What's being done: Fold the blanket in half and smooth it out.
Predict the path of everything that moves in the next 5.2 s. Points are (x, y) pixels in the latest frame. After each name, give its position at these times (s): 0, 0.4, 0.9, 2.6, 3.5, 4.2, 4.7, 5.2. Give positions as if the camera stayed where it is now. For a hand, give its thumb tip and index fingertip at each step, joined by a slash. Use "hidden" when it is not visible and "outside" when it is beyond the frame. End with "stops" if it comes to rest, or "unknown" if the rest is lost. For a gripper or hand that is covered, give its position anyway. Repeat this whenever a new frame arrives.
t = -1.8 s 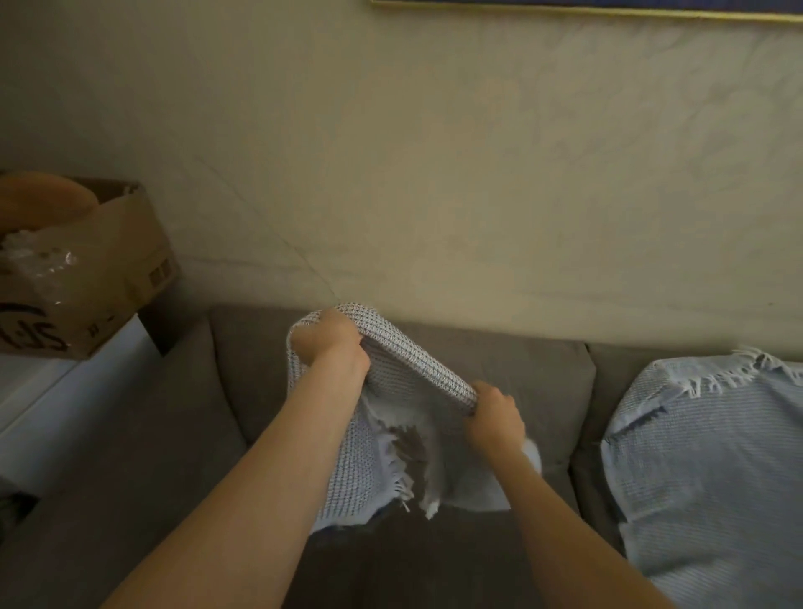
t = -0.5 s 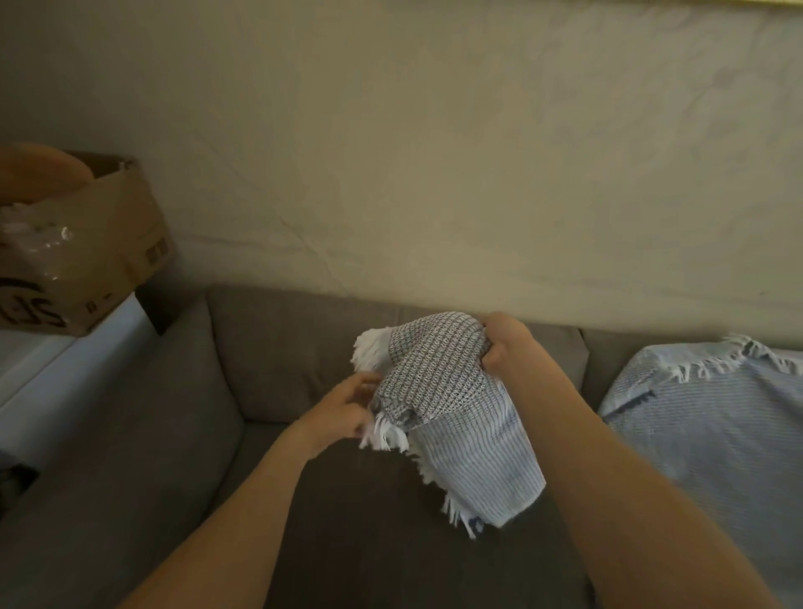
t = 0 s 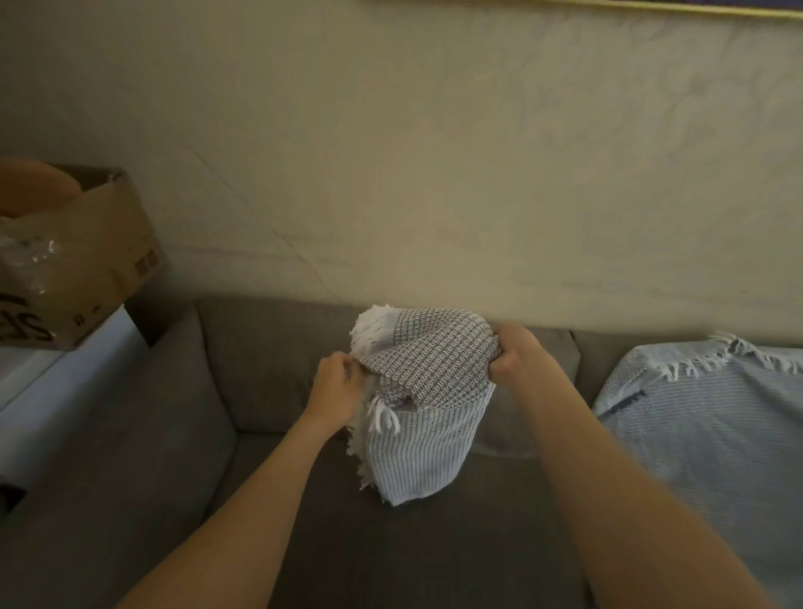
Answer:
gray woven fringed blanket: (420, 396) (417, 400) (428, 399) (414, 404) (430, 446) (375, 430) (375, 419) (393, 389)
left hand: (355, 364)/(358, 373) (370, 401)/(361, 360) (328, 361)/(339, 342) (296, 341)/(310, 348) (402, 368)/(394, 357) (380, 321)/(391, 309) (353, 318)/(332, 297) (348, 297)/(341, 299)
right hand: (485, 347)/(473, 342) (477, 346)/(454, 342) (478, 341)/(457, 337) (471, 351)/(456, 343) (438, 343)/(435, 346) (399, 380)/(413, 335) (439, 366)/(440, 357) (439, 393)/(453, 408)

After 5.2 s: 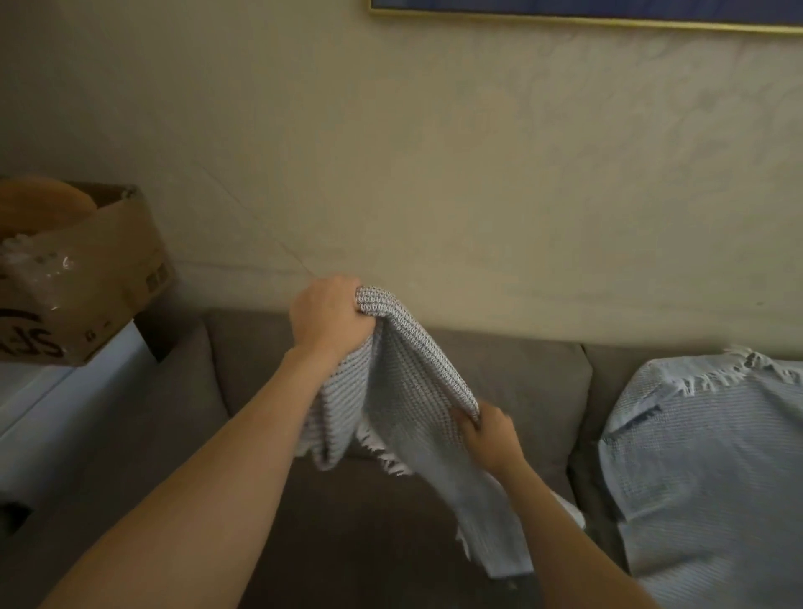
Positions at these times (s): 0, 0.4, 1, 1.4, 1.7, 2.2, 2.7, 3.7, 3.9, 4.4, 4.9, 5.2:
gray woven fringed blanket: (408, 408) (412, 409) (412, 489) (392, 437) (381, 417) (389, 407) (423, 462) (411, 481) (423, 526) (421, 500) (437, 511) (430, 498)
left hand: (363, 314)/(355, 317) (355, 317)/(330, 307) (439, 429)/(431, 411) (408, 385)/(407, 383) (382, 351)/(380, 345) (342, 314)/(337, 319) (344, 415)/(323, 414) (361, 409)/(340, 416) (404, 419)/(378, 440) (413, 427)/(409, 447) (405, 438)/(427, 430) (400, 440)/(418, 440)
right hand: (453, 411)/(468, 427) (481, 375)/(480, 385) (402, 367)/(420, 388) (402, 378)/(405, 356) (412, 412)/(412, 375) (461, 431)/(475, 443) (440, 391)/(444, 397) (465, 440)/(485, 440) (437, 444)/(470, 435) (414, 442)/(409, 446) (395, 454)/(415, 450) (433, 436)/(425, 426)

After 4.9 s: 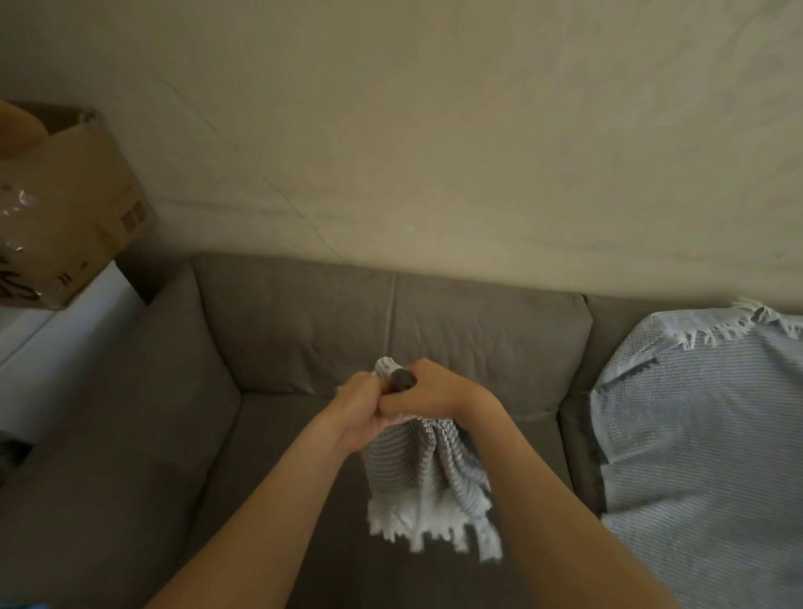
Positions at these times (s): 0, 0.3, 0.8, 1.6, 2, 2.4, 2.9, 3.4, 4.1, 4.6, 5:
gray woven fringed blanket: (424, 467) (418, 453) (419, 435) (401, 443) (371, 442) (422, 416) (441, 428) (449, 415) (413, 428) (415, 415) (406, 428)
left hand: (394, 393)/(418, 385) (389, 396)/(408, 396) (379, 458)/(378, 385) (400, 395)/(368, 367) (417, 381)/(390, 364) (345, 391)/(341, 374) (387, 392)/(370, 386) (381, 415)/(381, 393) (368, 370)/(364, 357) (356, 334)/(321, 321) (415, 306)/(381, 294)
right hand: (383, 411)/(403, 407) (424, 393)/(417, 380) (455, 341)/(460, 355) (507, 410)/(516, 393) (402, 410)/(411, 355) (460, 379)/(457, 366) (479, 383)/(488, 374) (492, 366)/(497, 364) (492, 399)/(483, 398) (487, 384)/(496, 388) (455, 400)/(473, 390)

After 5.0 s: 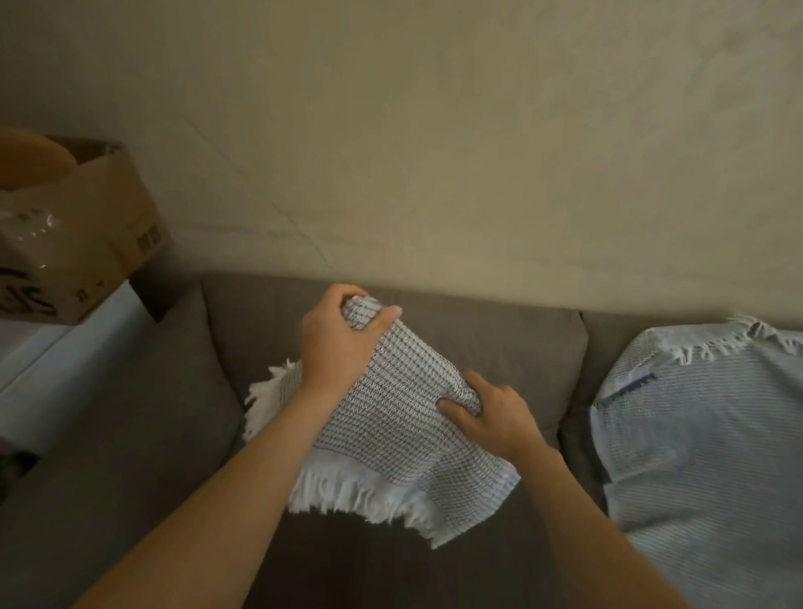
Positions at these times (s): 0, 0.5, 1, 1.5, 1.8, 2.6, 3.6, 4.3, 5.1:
gray woven fringed blanket: (391, 427) (384, 427) (395, 405) (398, 419) (404, 413) (386, 427) (379, 417) (427, 479) (405, 448)
left hand: (399, 310)/(368, 300) (397, 297)/(385, 330) (347, 334)/(360, 360) (365, 345)/(350, 306) (372, 367)/(349, 344) (408, 370)/(398, 359) (343, 327)/(320, 334) (399, 451)/(423, 393) (373, 387)/(356, 390)
right hand: (439, 402)/(459, 394) (393, 384)/(398, 363) (438, 370)/(441, 351) (457, 392)/(458, 374) (446, 369)/(447, 357) (422, 391)/(422, 362) (429, 366)/(430, 395) (401, 398)/(430, 411) (421, 375)/(437, 375)

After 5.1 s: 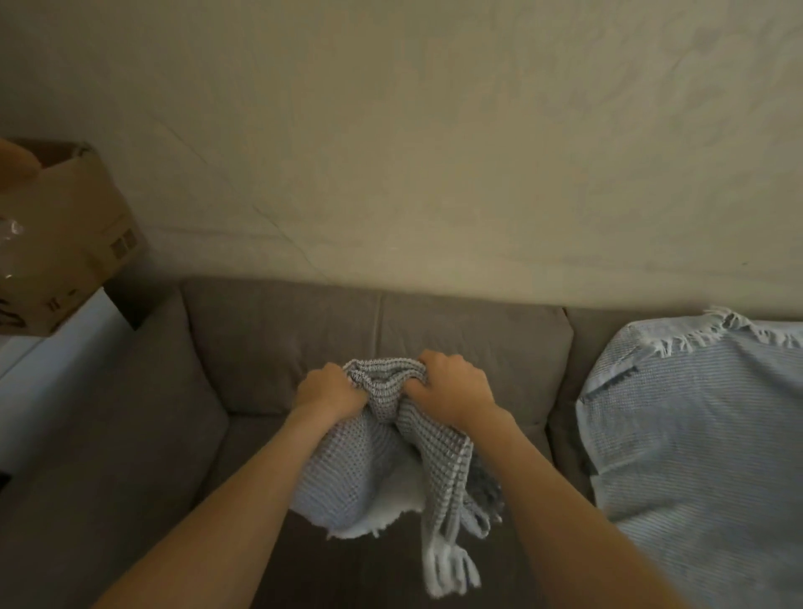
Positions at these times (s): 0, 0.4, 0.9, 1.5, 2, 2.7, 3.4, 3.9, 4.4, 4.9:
gray woven fringed blanket: (395, 452) (402, 441) (398, 411) (385, 373) (372, 406) (396, 411) (403, 390) (278, 385) (130, 402) (90, 414)
left hand: (361, 392)/(344, 395) (387, 416)/(382, 381) (351, 371)/(380, 372) (356, 370)/(360, 365) (375, 346)/(374, 338) (403, 364)/(378, 342) (389, 375)/(380, 369) (247, 366)/(240, 352) (91, 357)/(67, 362) (105, 412)/(82, 381)
right hand: (409, 378)/(426, 378) (412, 356)/(425, 348) (449, 348)/(438, 337) (353, 432)/(396, 366) (385, 383)/(409, 359) (469, 329)/(438, 338) (432, 350)/(442, 336) (274, 374)/(297, 344) (121, 389)/(152, 354) (91, 410)/(133, 391)

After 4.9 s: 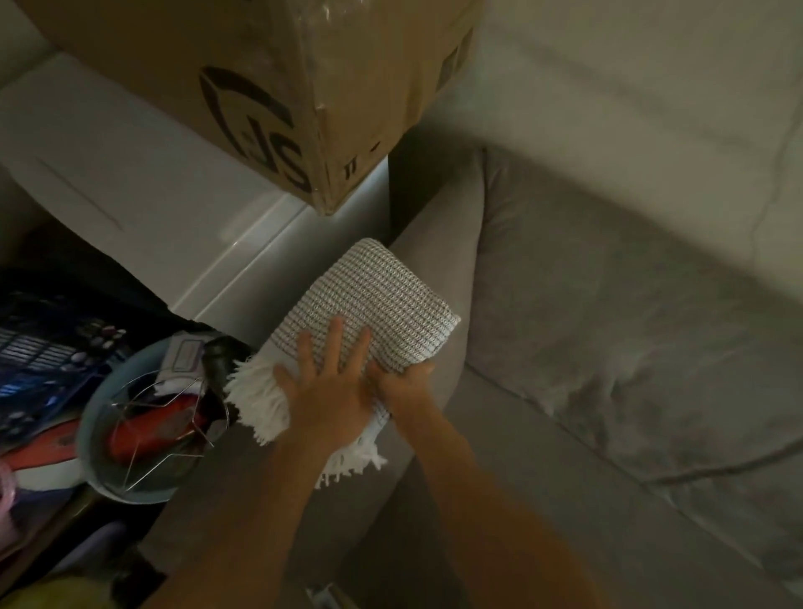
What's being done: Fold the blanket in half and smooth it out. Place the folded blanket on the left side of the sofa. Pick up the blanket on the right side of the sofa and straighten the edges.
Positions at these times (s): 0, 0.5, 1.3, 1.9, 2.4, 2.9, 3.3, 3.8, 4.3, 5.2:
gray woven fringed blanket: (349, 345) (372, 344) (372, 344) (372, 344) hidden hidden hidden hidden hidden hidden
left hand: (382, 387)/(364, 323) (403, 400)/(346, 313) (655, 521)/(636, 509) outside unknown
right hand: (363, 368)/(407, 344) (374, 362)/(369, 307) (701, 570)/(671, 543) outside unknown

